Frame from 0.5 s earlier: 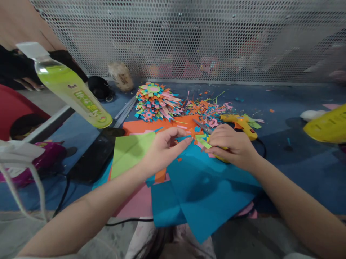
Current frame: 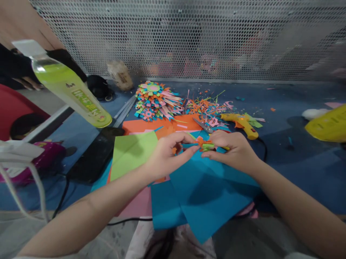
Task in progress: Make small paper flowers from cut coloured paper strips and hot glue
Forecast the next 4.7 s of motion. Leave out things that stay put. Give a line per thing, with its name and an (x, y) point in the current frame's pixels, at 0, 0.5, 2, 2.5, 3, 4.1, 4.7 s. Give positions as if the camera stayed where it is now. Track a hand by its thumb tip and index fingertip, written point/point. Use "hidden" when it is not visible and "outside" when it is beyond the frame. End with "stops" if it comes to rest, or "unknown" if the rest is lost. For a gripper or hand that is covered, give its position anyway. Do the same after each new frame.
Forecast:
small pink-centred paper flower: (205, 145) (206, 147) (200, 150) (202, 150) (203, 152) (201, 155) (201, 158)
left hand: (199, 147)/(195, 149) (199, 150)/(197, 151) (192, 134)/(195, 140) (197, 142)/(193, 149) (198, 141)/(193, 152) (199, 143)/(201, 142) (198, 151)/(202, 144)
right hand: (201, 157)/(213, 158) (200, 156)/(210, 162) (202, 151)/(205, 155) (203, 152)/(209, 156) (203, 154)/(212, 157) (201, 159)/(210, 161) (201, 161)/(209, 163)

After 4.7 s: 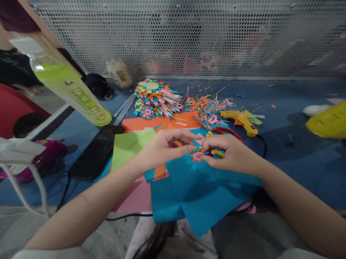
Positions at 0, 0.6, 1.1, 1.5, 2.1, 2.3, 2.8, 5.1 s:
small pink-centred paper flower: (198, 154) (197, 156) (197, 150) (198, 152) (198, 154) (202, 143) (197, 147) (197, 145)
left hand: (196, 148)/(201, 141) (195, 152)/(199, 141) (192, 136)/(186, 144) (202, 148)/(188, 157) (199, 150)/(186, 159) (190, 134)/(178, 153) (191, 137)/(197, 131) (140, 102)/(130, 100)
right hand: (199, 157)/(207, 159) (200, 161)/(206, 161) (209, 150)/(202, 152) (211, 157)/(203, 159) (211, 156)/(203, 159) (206, 147)/(206, 149) (201, 150)/(207, 153) (198, 146)/(205, 151)

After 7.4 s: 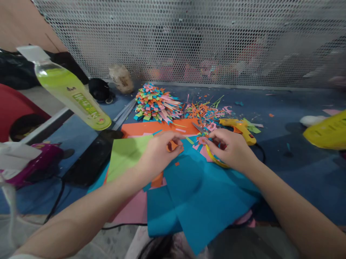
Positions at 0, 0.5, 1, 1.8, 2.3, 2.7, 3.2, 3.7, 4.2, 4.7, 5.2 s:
small pink-centred paper flower: (203, 140) (197, 148) (198, 150) (197, 149) (196, 149) (195, 147) (196, 146) (193, 157) stops
left hand: (179, 146)/(184, 139) (184, 135)/(189, 135) (189, 138)/(197, 138) (188, 138)/(193, 137) (196, 157)/(195, 138) (193, 149)/(191, 136) (192, 151)/(190, 138) (166, 123)/(168, 127) (150, 155)/(153, 159) (154, 155)/(165, 150) (172, 144)/(175, 141)
right hand: (204, 142)/(209, 145) (200, 150)/(201, 154) (200, 151)/(201, 156) (198, 151)/(203, 155) (197, 150)/(203, 155) (198, 146)/(202, 153) (200, 146)/(205, 151) (197, 156)/(202, 161) (201, 150)/(200, 153) (208, 140)/(209, 140) (202, 145)/(200, 146)

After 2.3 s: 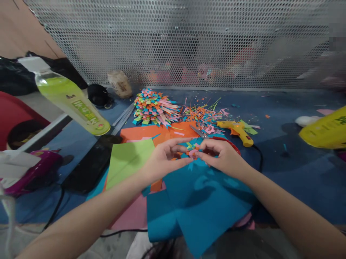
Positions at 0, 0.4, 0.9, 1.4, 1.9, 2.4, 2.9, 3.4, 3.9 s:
small pink-centred paper flower: (194, 153) (193, 150) (194, 150) (191, 160) stops
left hand: (194, 160)/(192, 141) (191, 153)/(188, 139) (189, 154)/(188, 141) (164, 127)/(166, 131) (148, 159)/(151, 163) (153, 159)/(163, 154) (170, 147)/(173, 144) (170, 144)/(175, 139) (176, 145)/(173, 151)
right hand: (194, 153)/(201, 158) (195, 149)/(199, 156) (197, 150)/(203, 153) (195, 159)/(200, 164) (198, 153)/(198, 156) (206, 142)/(207, 143) (200, 148)/(198, 149) (198, 148)/(198, 150) (200, 144)/(195, 143)

